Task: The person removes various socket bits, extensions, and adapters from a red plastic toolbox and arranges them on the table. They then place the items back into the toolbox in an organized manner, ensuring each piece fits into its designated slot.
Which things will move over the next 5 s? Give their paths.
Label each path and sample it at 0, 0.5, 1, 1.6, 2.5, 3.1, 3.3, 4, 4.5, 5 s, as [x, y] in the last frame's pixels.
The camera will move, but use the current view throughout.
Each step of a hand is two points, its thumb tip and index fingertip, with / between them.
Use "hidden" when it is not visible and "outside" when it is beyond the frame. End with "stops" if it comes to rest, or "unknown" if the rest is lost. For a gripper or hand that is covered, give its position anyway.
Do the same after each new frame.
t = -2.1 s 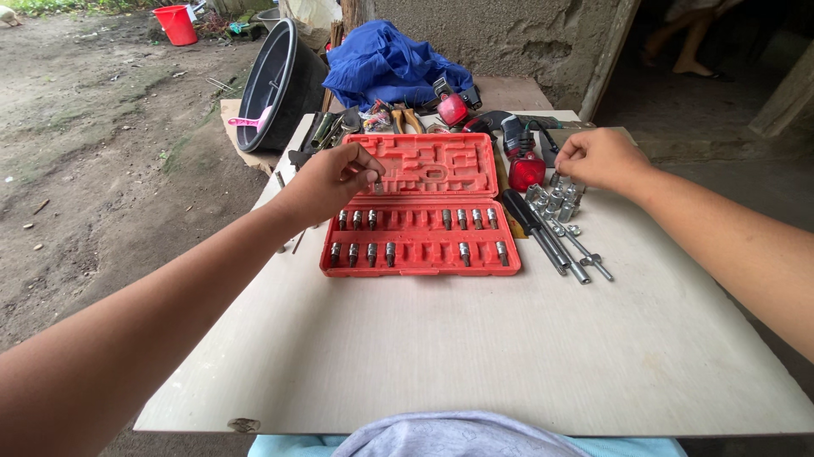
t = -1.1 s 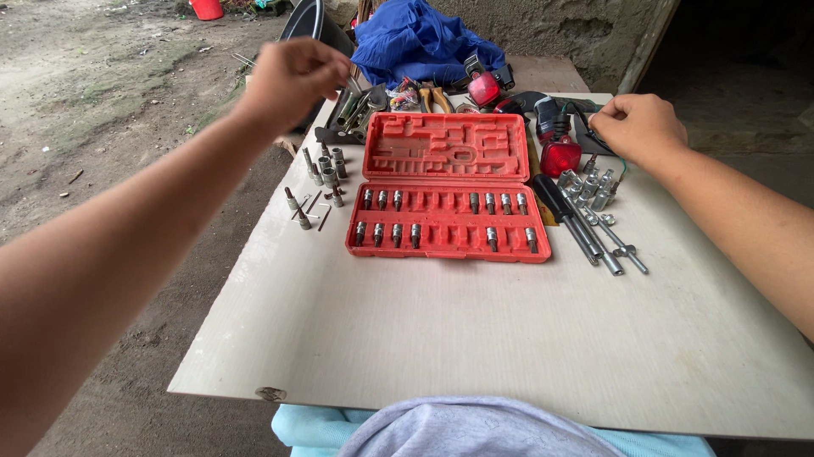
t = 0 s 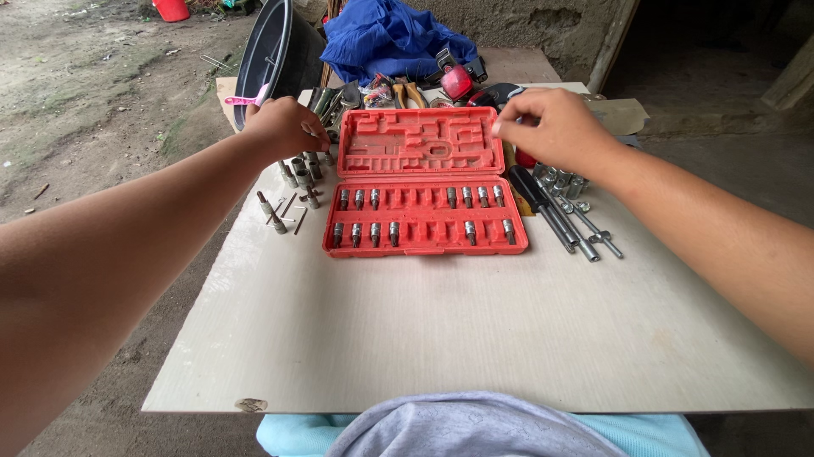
chrome socket bit: [471, 232] [471, 232] [469, 235] [469, 200] [557, 163] [556, 169] [556, 169] hidden hidden hidden
chrome socket bit: [394, 234] [394, 234] [390, 238] [391, 234] [389, 221] [326, 141] [266, 136] [279, 192] [279, 189] [280, 185]
left hand: [327, 152]/[323, 143] [352, 130]/[354, 120] [384, 253]/[403, 249] [385, 247]/[396, 245] [390, 206]/[387, 211] [325, 134]/[323, 133] [261, 125]/[252, 127] [272, 181]/[264, 179] [276, 182]/[268, 180] [264, 154]/[245, 138]
right hand: [495, 131]/[499, 132] [483, 252]/[462, 249] [474, 243]/[464, 242] [472, 185]/[482, 189] [559, 156]/[567, 149] [562, 140]/[572, 136] [562, 124]/[567, 120] [477, 211]/[471, 205] [511, 249]/[501, 248] [511, 252]/[497, 250]

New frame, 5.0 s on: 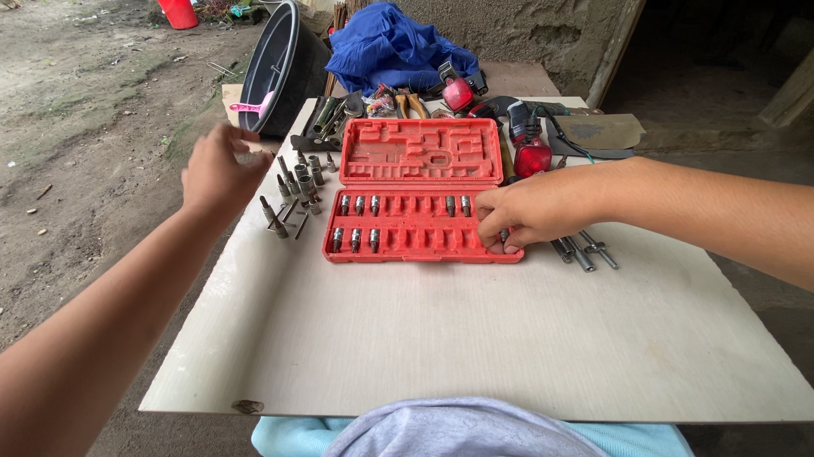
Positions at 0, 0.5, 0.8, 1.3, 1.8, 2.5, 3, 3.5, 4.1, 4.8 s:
chrome socket bit: [505, 236] [507, 237] [509, 236] [510, 237] [509, 228] [577, 146] [576, 164] [568, 168] stops
chrome socket bit: [374, 240] [374, 240] [374, 240] [376, 241] [376, 241] [380, 232] [379, 228] [377, 211] [266, 181] [276, 199]
left hand: [270, 157]/[252, 141] [343, 179]/[346, 164] [348, 195]/[357, 183] [367, 253]/[389, 251] [366, 251]/[382, 247] [371, 234]/[376, 235] [372, 230]/[375, 229] [371, 206]/[368, 208] [262, 173]/[257, 173] [269, 193]/[271, 184]
right hand: [510, 257]/[496, 255] [505, 260]/[500, 255] [508, 257]/[505, 252] [513, 242]/[525, 234] [501, 215]/[515, 218] [587, 135]/[593, 138] [576, 159]/[590, 160] [546, 139]/[556, 135] [500, 168]/[509, 168] [486, 184]/[494, 180]

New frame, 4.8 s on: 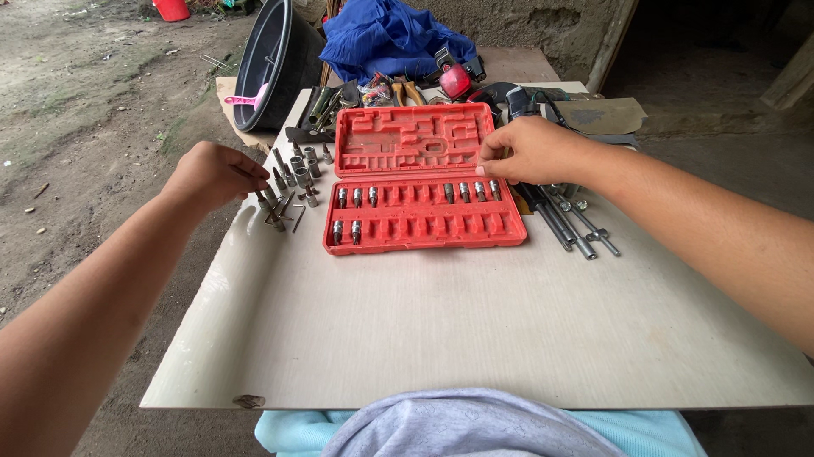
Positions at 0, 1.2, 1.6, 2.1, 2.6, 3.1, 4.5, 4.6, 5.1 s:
chrome socket bit: [356, 231] [346, 240] [366, 202] [555, 117] [589, 169] stops
chrome socket bit: [337, 231] [330, 237] [332, 239] [333, 234] [338, 230] [340, 228] [353, 232] [354, 233] [360, 218]
left hand: [260, 188]/[263, 178] [330, 241]/[329, 233] [327, 240]/[332, 231] [326, 240]/[340, 244] [328, 247]/[336, 247] [341, 240]/[352, 241] [346, 220]/[364, 207] [344, 238]/[374, 221] [354, 221]/[360, 211]
right hand: [481, 173]/[489, 169] [352, 254]/[342, 252] [351, 185]/[342, 187] [561, 101]/[562, 100] [597, 155]/[598, 157] [597, 155]/[600, 156] [455, 213]/[461, 219] [450, 215]/[456, 221] [443, 218]/[449, 224]

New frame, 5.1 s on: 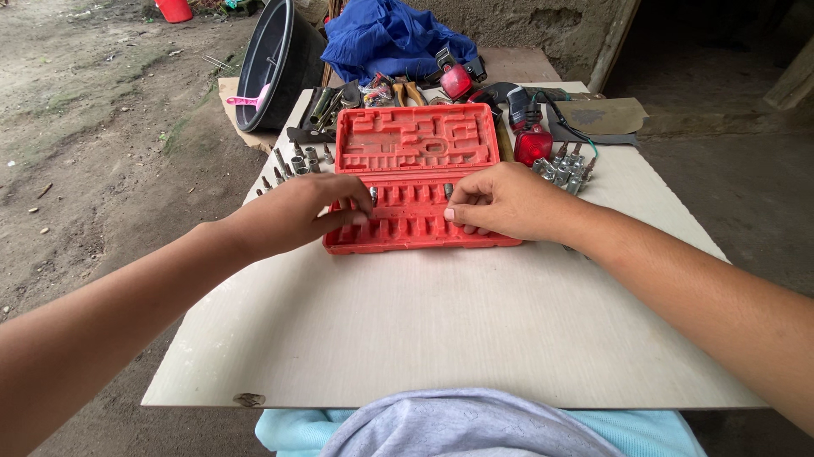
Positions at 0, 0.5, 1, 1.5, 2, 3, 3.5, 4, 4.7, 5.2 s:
chrome socket bit: [365, 216] [264, 118] [284, 154] [281, 156] hidden hidden hidden hidden hidden hidden
chrome socket bit: [373, 196] [373, 196] [373, 196] [373, 196] [366, 200] [377, 170] [523, 89] [561, 148] hidden hidden
left hand: [359, 219]/[366, 208] [257, 104]/[261, 103] [276, 153]/[289, 147] [274, 157]/[286, 145] [278, 142]/[288, 134] [361, 202]/[336, 193] [363, 199]/[340, 195] [348, 189]/[339, 190] [356, 176]/[346, 179] [355, 183]/[355, 179]
right hand: [448, 217]/[454, 222] [448, 215]/[455, 222] [449, 200]/[453, 203] [406, 195]/[397, 190] [376, 209]/[366, 206] [373, 158]/[382, 156] [534, 74]/[540, 73] [558, 137]/[560, 134] [550, 101]/[555, 100] [439, 224]/[427, 214]

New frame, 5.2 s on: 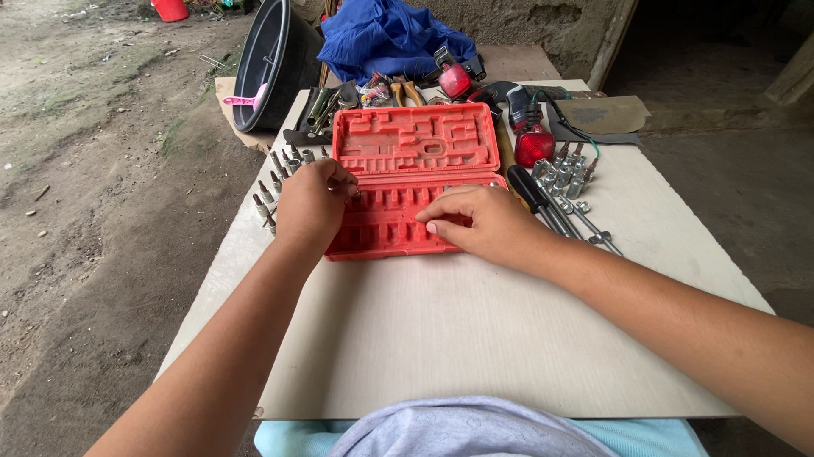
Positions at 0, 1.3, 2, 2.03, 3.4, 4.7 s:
chrome socket bit: [352, 189] [271, 166] hidden hidden hidden hidden
left hand: [347, 188]/[347, 184] [262, 157]/[264, 149] [301, 155]/[280, 152] [309, 166]/[288, 165] [328, 192]/[328, 182] [319, 190]/[324, 193]
right hand: [432, 230]/[420, 219] [436, 230]/[424, 223] [431, 230]/[421, 224] [431, 230]/[421, 224] [458, 168]/[447, 160] [445, 183]/[442, 177]

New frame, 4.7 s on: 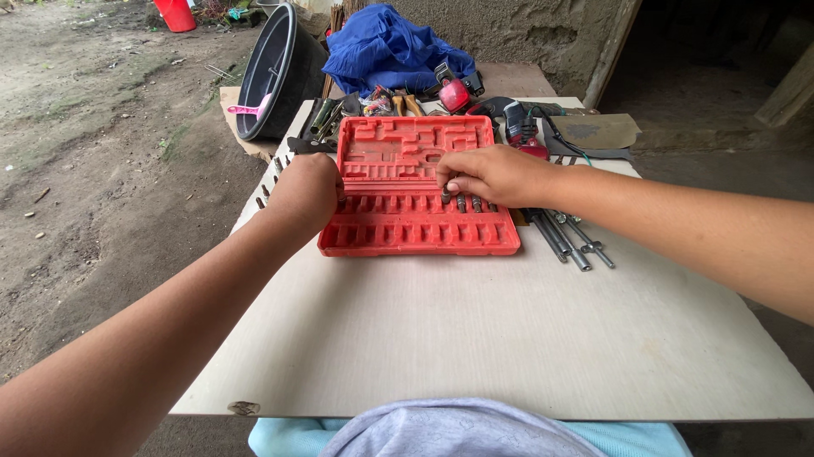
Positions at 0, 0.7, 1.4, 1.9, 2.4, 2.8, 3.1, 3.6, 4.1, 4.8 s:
chrome socket bit: [341, 199] [351, 160] [282, 142] [282, 160] stops
dull gray socket bit: [445, 196] [453, 178] [491, 116] [583, 134] [589, 170] [586, 178] [586, 178] hidden hidden hidden
left hand: [327, 192]/[332, 196] [337, 147]/[342, 156] [273, 136]/[274, 135] [277, 151]/[281, 149] [282, 139]/[279, 145] [283, 100]/[286, 90] [419, 161]/[422, 150] [450, 210]/[473, 209] [461, 205]/[472, 202] [453, 174]/[455, 173]
right hand: [451, 189]/[447, 183] [454, 166]/[459, 169] [499, 104]/[501, 101] [589, 124]/[593, 121] [589, 158]/[592, 157] [589, 148]/[594, 149] [542, 146]/[542, 138] [489, 204]/[482, 192] [489, 198]/[478, 186] [494, 213]/[475, 209]

